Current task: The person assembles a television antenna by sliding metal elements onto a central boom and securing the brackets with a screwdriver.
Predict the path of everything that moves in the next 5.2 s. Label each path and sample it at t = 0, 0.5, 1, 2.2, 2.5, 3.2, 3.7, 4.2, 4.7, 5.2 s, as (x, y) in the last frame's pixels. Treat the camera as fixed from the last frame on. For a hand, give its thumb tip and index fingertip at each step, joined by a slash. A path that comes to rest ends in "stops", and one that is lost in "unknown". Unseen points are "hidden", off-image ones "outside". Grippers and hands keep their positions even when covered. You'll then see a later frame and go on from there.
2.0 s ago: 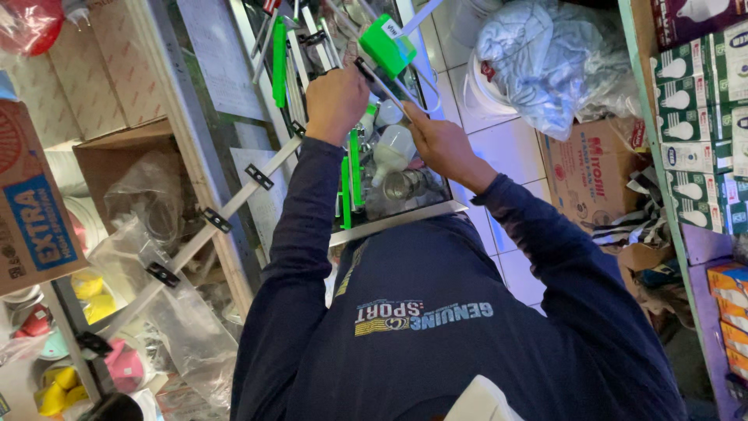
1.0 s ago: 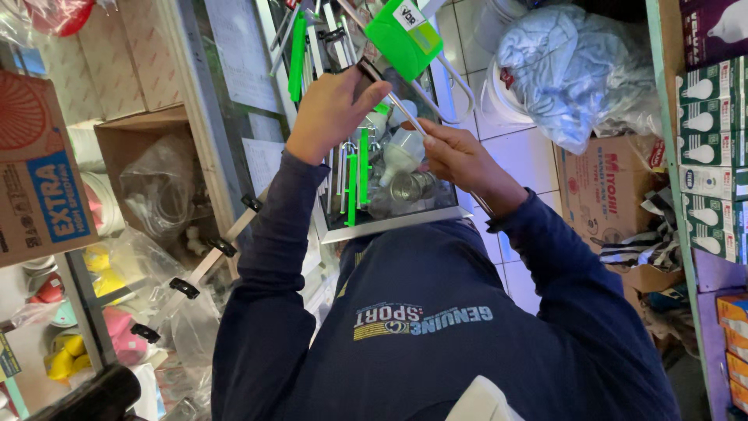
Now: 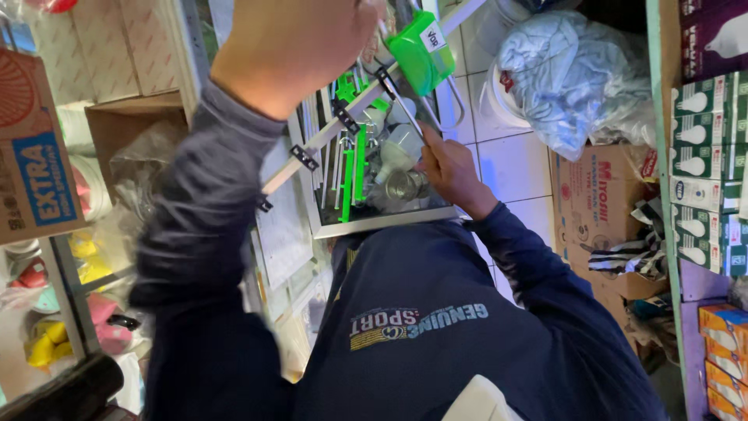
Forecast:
TV antenna boom with green box: (347, 115) (345, 124) (370, 129) (362, 125) (372, 127) (371, 136) (373, 148) (379, 153) stops
aluminium antenna rod: (430, 143) (437, 138) (458, 137) (461, 115) (472, 111) (469, 125) (468, 136) (472, 140) (473, 140) (465, 131)
right hand: (423, 149)/(420, 123) (430, 144)/(425, 113) (451, 142)/(447, 119) (454, 121)/(451, 105) (462, 114)/(461, 97) (460, 127)/(457, 111) (461, 138)/(457, 124) (466, 140)/(462, 131) (464, 138)/(463, 141) (474, 144)/(476, 140)

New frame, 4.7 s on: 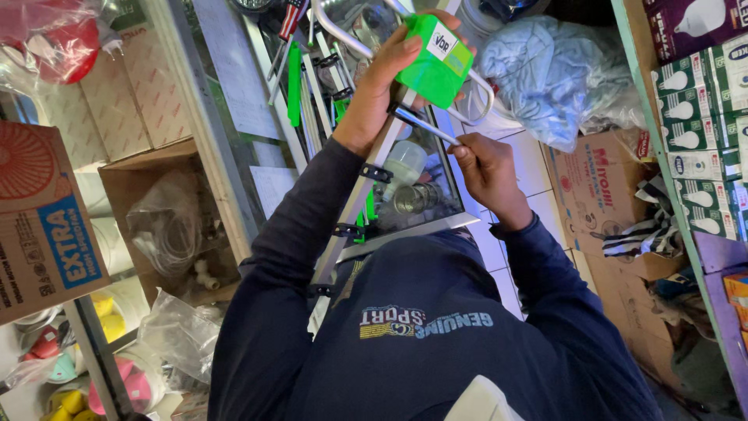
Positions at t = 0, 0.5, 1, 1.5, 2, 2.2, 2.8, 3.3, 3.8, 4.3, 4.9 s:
TV antenna boom with green box: (375, 167) (373, 165) (387, 172) (374, 165) (379, 166) (379, 166) (378, 165) (367, 154) stops
aluminium antenna rod: (463, 146) (455, 139) (436, 135) (409, 120) (393, 112) (392, 111) (387, 104) (385, 100) (382, 95) (372, 93) (369, 92)
left hand: (411, 43)/(451, 23) (317, 46)/(442, 24) (388, 34)/(455, 45) (369, 21)/(436, 31) (380, 23)/(442, 34) (379, 23)/(442, 33) (378, 20)/(439, 28) (353, 10)/(410, 9) (355, 14)/(409, 7) (364, 18)/(413, 7) (368, 22)/(416, 10)
right hand: (454, 145)/(453, 148) (465, 150)/(466, 145) (454, 149)/(453, 151) (463, 151)/(467, 150) (457, 146)/(461, 145) (456, 145)/(460, 143) (454, 141)/(458, 140) (519, 139)/(489, 126) (499, 135)/(489, 133) (493, 134)/(480, 136) (490, 133)/(477, 141)

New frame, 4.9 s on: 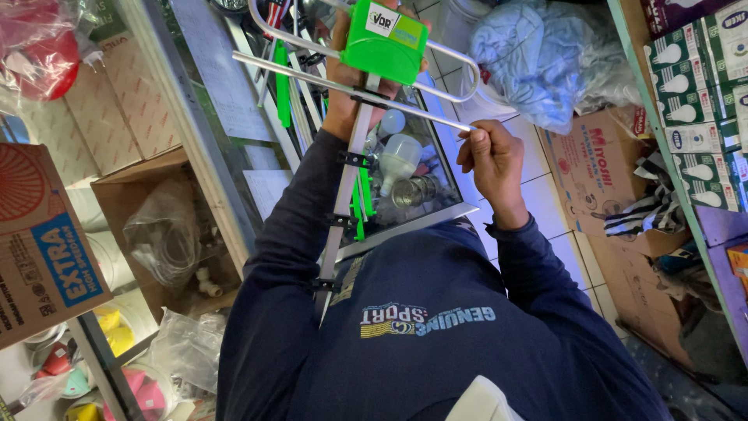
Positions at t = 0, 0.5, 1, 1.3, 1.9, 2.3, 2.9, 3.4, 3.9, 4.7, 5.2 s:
TV antenna boom with green box: (356, 156) (357, 156) (358, 157) (355, 156) (355, 154) (362, 157) (364, 158) (363, 154) (368, 133) (401, 109) (325, 103)
aluminium antenna rod: (353, 92) (353, 93) (354, 92) (351, 92) (351, 91) (358, 94) (354, 96) (359, 92) (372, 72) (415, 56) (388, 33)
left hand: (345, 22)/(393, 8) (341, 17)/(395, 5) (340, 18)/(396, 7) (340, 19)/(393, 8) (334, 17)/(387, 6) (350, 19)/(398, 13) (352, 21)/(401, 14) (345, 14)/(399, 7) (359, 11)/outside (384, 71)/(425, 88) (325, 79)/(348, 77)
right hand: (477, 128)/(465, 137) (475, 128)/(463, 137) (474, 127)/(464, 138) (472, 126)/(463, 135) (535, 123)/(502, 113) (469, 134)/(467, 124) (456, 128)/(462, 124) (517, 124)/(488, 109) (369, 196)/(352, 192) (385, 171)/(378, 150) (376, 174)/(370, 167)

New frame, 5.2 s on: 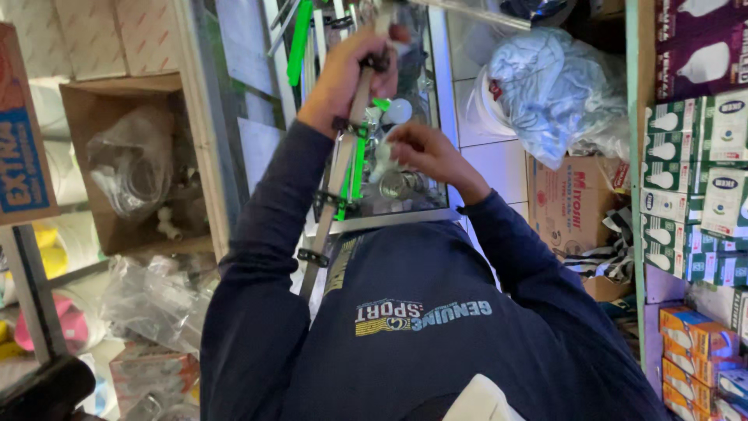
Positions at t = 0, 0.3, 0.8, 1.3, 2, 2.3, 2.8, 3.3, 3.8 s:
TV antenna boom with green box: (372, 63) (340, 45) (356, 27) (364, 20) outside outside outside stops
aluminium antenna rod: (462, 9) outside outside outside outside outside outside stops
aluminium antenna rod: hidden hidden hidden hidden hidden (475, 173) (495, 12) (533, 42) (533, 49)
left hand: (380, 38)/(404, 43) outside/(346, 35) outside/(393, 7) outside/(399, 4) outside outside (414, 9)/outside (402, 22)/outside (408, 14)/outside
right hand: (394, 153)/(388, 145) (349, 143)/(338, 129) (318, 142)/(318, 132) (326, 129)/(331, 134) (366, 157)/(366, 145) (479, 148)/(489, 124) (571, 92)/(568, 70) (618, 101)/(617, 84) (617, 108)/(621, 87)

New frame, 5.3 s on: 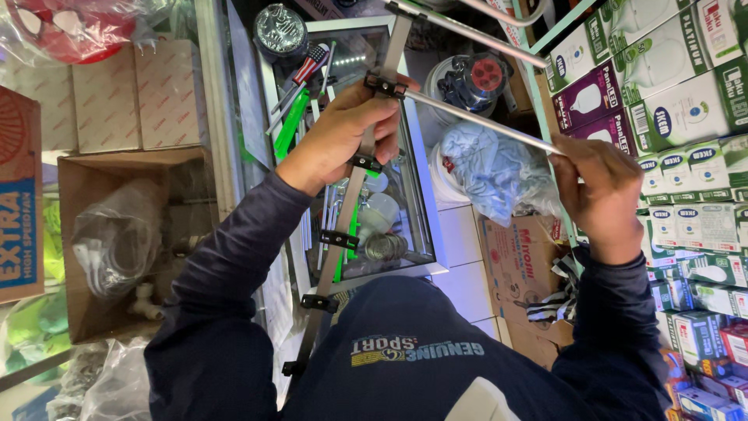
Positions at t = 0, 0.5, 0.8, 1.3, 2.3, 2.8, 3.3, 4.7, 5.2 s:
TV antenna boom with green box: (385, 88) (380, 88) (378, 89) (377, 89) (384, 89) (386, 95) (382, 98) (380, 101) (367, 99)
aluminium antenna rod: (435, 16) (441, 23) (440, 24) (442, 27) (448, 25) (435, 28) (427, 39) (429, 44) (421, 39)
aluminium antenna rod: (483, 122) (480, 123) (477, 121) (470, 123) (475, 127) (479, 128) (466, 133) (461, 131) (450, 123)
left hand: (392, 102)/(414, 89) (389, 102)/(411, 87) (389, 102)/(407, 90) (390, 103)/(406, 93) (396, 107)/(412, 92) (397, 114)/(411, 100) (394, 117)/(406, 101) (369, 77)/(404, 104) (353, 70)/(387, 107)
right hand: (554, 153)/(559, 140) (557, 158)/(558, 145) (559, 159)/(554, 145) (540, 157)/(537, 147) (543, 166)/(539, 155) (547, 158)/(553, 151) (529, 164)/(533, 159) (522, 158)/(527, 147) (510, 152)/(509, 139)

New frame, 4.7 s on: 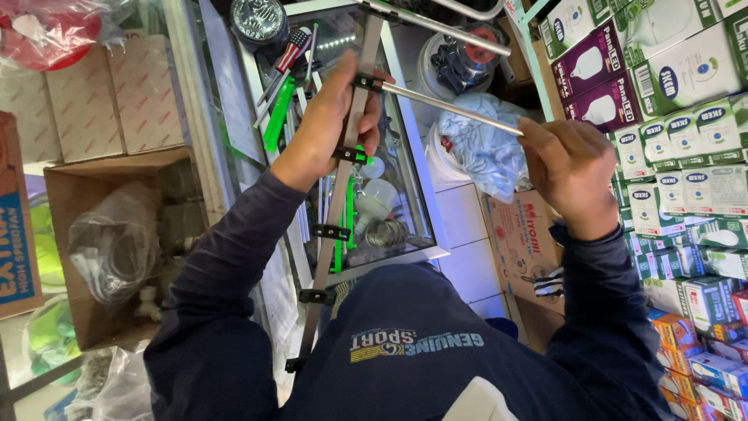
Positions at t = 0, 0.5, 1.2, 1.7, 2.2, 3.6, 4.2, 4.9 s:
TV antenna boom with green box: (363, 84) (350, 84) (345, 81) (347, 80) (351, 85) (355, 80) stops
aluminium antenna rod: (411, 18) (402, 13) (394, 11) (392, 12) (388, 15) (423, 11) (439, 11) (443, 22)
aluminium antenna rod: (453, 110) (441, 103) (434, 105) (435, 107) (440, 104) (446, 105) (510, 48) (481, 111)
left hand: (349, 60)/(390, 85) (330, 54)/(373, 91) (320, 51)/(367, 81) (320, 48)/(371, 79) (329, 55)/(373, 86) (367, 100)/(385, 69) (358, 87)/(377, 61) (361, 89)/(380, 64)
right hand: (521, 134)/(524, 122) (507, 129)/(505, 115) (502, 133)/(495, 118) (499, 140)/(493, 120) (518, 134)/(502, 110) (504, 124)/(500, 114) (483, 108)/(480, 82) (454, 109)/(428, 86)

